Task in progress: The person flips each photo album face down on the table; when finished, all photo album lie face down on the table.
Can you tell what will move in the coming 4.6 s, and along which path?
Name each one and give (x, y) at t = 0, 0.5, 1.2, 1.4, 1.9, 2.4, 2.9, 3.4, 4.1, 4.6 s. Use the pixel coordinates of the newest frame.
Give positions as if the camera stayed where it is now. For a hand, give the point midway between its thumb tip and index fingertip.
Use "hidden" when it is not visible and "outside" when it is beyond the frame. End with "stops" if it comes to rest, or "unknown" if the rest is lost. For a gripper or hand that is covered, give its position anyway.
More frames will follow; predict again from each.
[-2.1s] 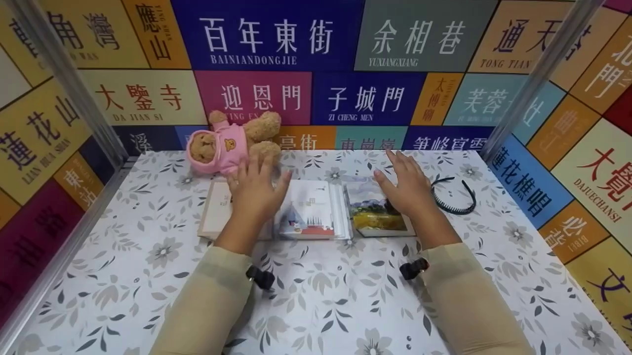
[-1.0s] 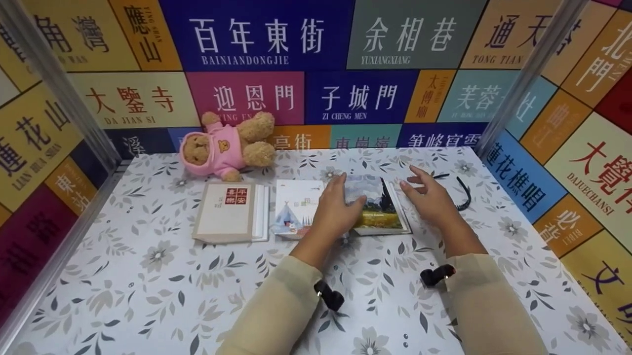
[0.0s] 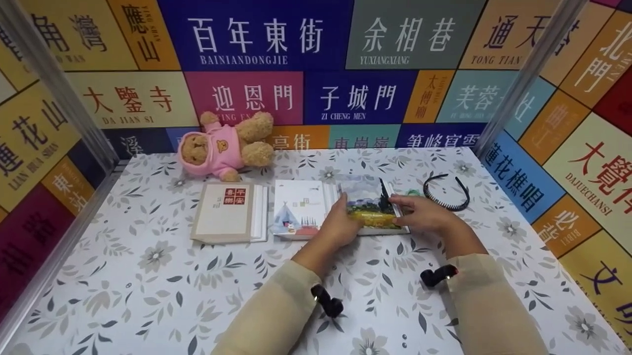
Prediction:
green photo album with landscape painting cover: (372, 205) (366, 197) (368, 191) (372, 190) (377, 191) (383, 194) (381, 198) (377, 202) stops
left hand: (358, 201) (356, 183) (368, 180) (372, 181) (374, 184) (381, 197) (373, 200) (367, 197) (364, 191) (340, 178)
right hand: (395, 205) (387, 200) (384, 174) (388, 170) (391, 171) (402, 171) (414, 182) (412, 191) (409, 187) (373, 174)

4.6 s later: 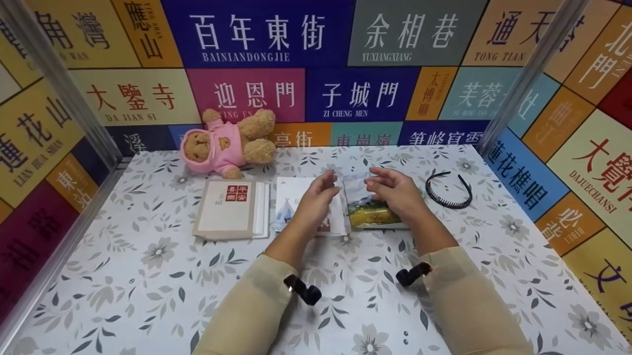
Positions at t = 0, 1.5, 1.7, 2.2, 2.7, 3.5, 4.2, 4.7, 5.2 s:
white and blue photo album with tent illustration: (307, 206) (308, 205) (308, 206) (301, 202) (299, 195) (300, 192) (303, 191) (313, 192) (308, 199)
left hand: (342, 175) (287, 189) (287, 192) (283, 185) (291, 165) (298, 171) (297, 170) (294, 182) (289, 181)
right hand: (375, 172) (329, 184) (328, 187) (320, 190) (309, 176) (314, 172) (317, 173) (331, 171) (339, 168)

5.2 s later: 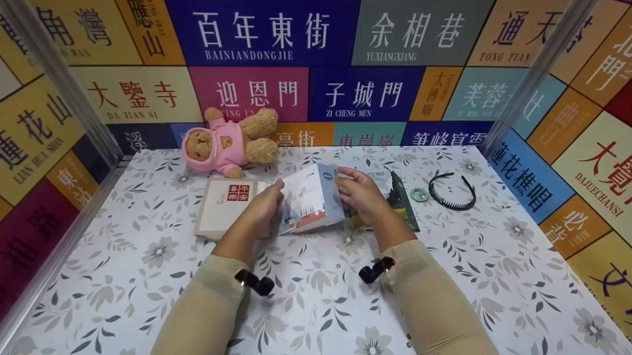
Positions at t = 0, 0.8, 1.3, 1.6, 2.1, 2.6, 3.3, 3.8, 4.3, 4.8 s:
beige photo album with red Chinese characters: (231, 208) (231, 208) (231, 208) (231, 208) (231, 208) (229, 208) (222, 199) (236, 196) stops
left hand: (291, 181) (287, 176) (258, 160) (232, 159) (199, 166) (210, 184) (213, 164) (240, 167) (234, 172) (234, 175)
right hand: (342, 169) (337, 173) (311, 172) (279, 180) (247, 196) (246, 198) (240, 195) (249, 174) (248, 182) (252, 182)

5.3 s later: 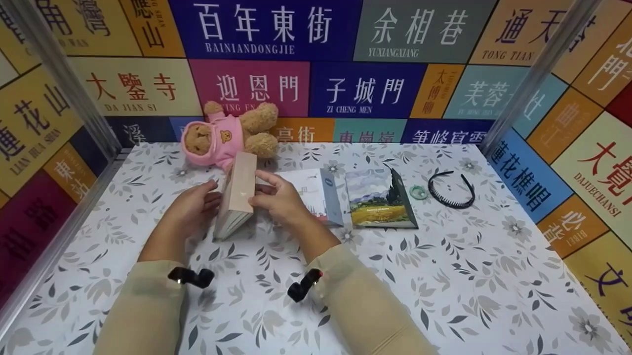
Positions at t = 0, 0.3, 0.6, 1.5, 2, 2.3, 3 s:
beige photo album with red Chinese characters: (236, 195) (233, 200) (230, 203) stops
left hand: (222, 179) (212, 179) (203, 177) (195, 168) (252, 145) (260, 142) (268, 152)
right hand: (258, 181) (264, 184) (266, 183) (262, 176) (321, 142) (348, 137) (347, 152)

